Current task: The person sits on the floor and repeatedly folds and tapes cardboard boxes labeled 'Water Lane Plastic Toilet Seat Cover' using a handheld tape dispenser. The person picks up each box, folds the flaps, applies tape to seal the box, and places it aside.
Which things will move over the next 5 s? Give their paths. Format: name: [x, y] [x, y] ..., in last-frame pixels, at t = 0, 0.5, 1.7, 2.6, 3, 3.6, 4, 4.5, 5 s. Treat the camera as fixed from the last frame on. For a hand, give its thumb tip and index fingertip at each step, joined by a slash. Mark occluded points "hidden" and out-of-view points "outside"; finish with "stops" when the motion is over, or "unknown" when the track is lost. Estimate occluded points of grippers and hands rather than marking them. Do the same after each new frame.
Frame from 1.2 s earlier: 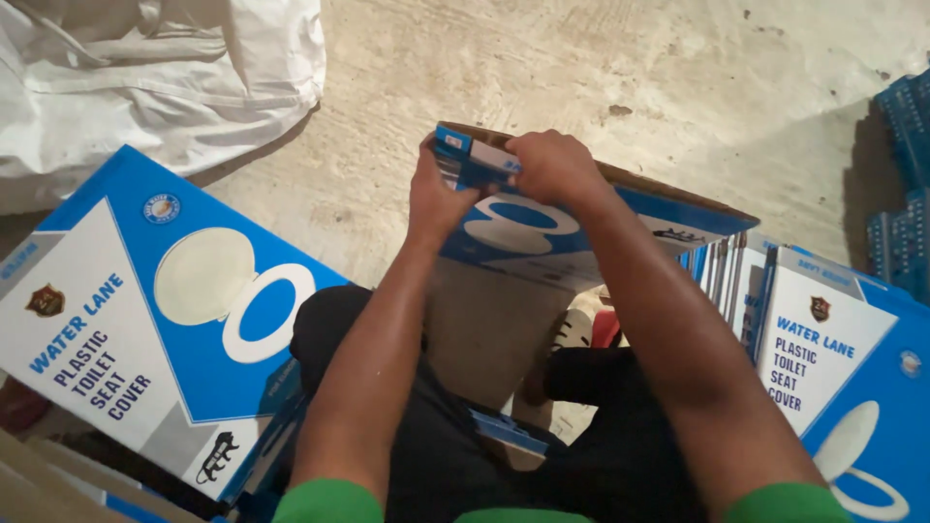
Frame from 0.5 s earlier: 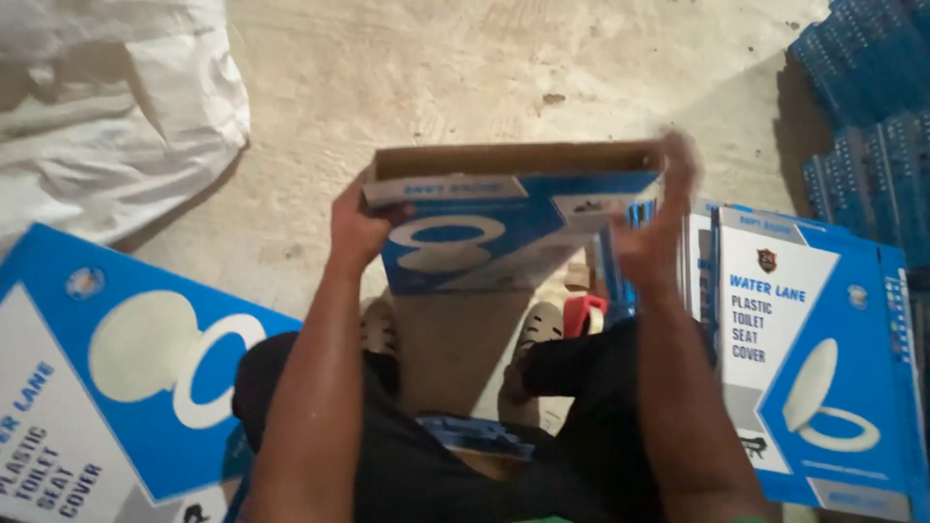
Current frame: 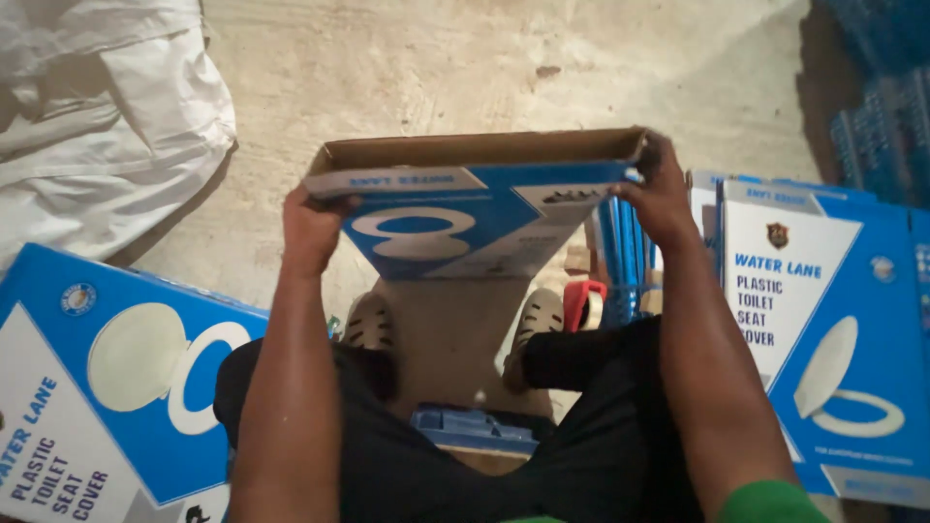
blue and white toilet seat cover box: [477, 206] [468, 204] [464, 224] [486, 223] [500, 224] [508, 226] [502, 208] [514, 217] [509, 220]
left hand: [358, 200]/[348, 175] [363, 186]/[314, 146] [366, 185]/[345, 158] [416, 203]/[414, 168] [480, 221]/[485, 162] [531, 199]/[562, 177] [512, 191]/[536, 168] [509, 207]/[540, 186] [503, 207]/[527, 188]
right hand: [610, 189]/[633, 136] [606, 183]/[629, 141] [513, 190]/[535, 158] [529, 202]/[509, 168] [569, 208]/[590, 151] [651, 208]/[660, 171] [598, 370]/[602, 367] [566, 337]/[572, 338] [573, 334]/[572, 336]

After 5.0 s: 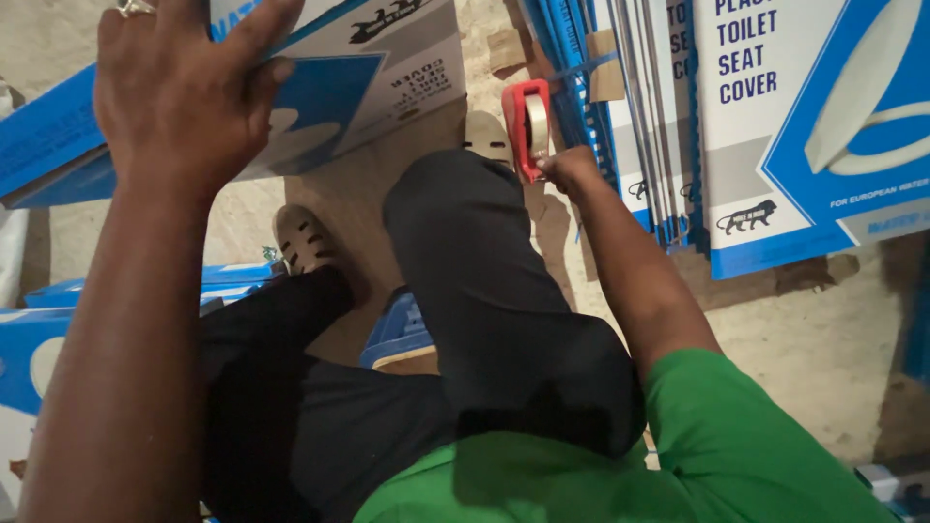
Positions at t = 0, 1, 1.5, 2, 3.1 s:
blue and white toilet seat cover box: [283, 94] [299, 95] [306, 94] [279, 88] [288, 100]
strip of clear tape: hidden [547, 182] [549, 184] [611, 71] outside
left hand: [265, 71]/[276, 19] [245, 79]/[235, 68] [250, 87]/[235, 88] [305, 60]/outside [283, 91]/[324, 21]
right hand: [539, 161]/[540, 162] [551, 188]/[555, 191] [542, 190]/[547, 192] [616, 92]/[615, 92] [420, 28]/outside

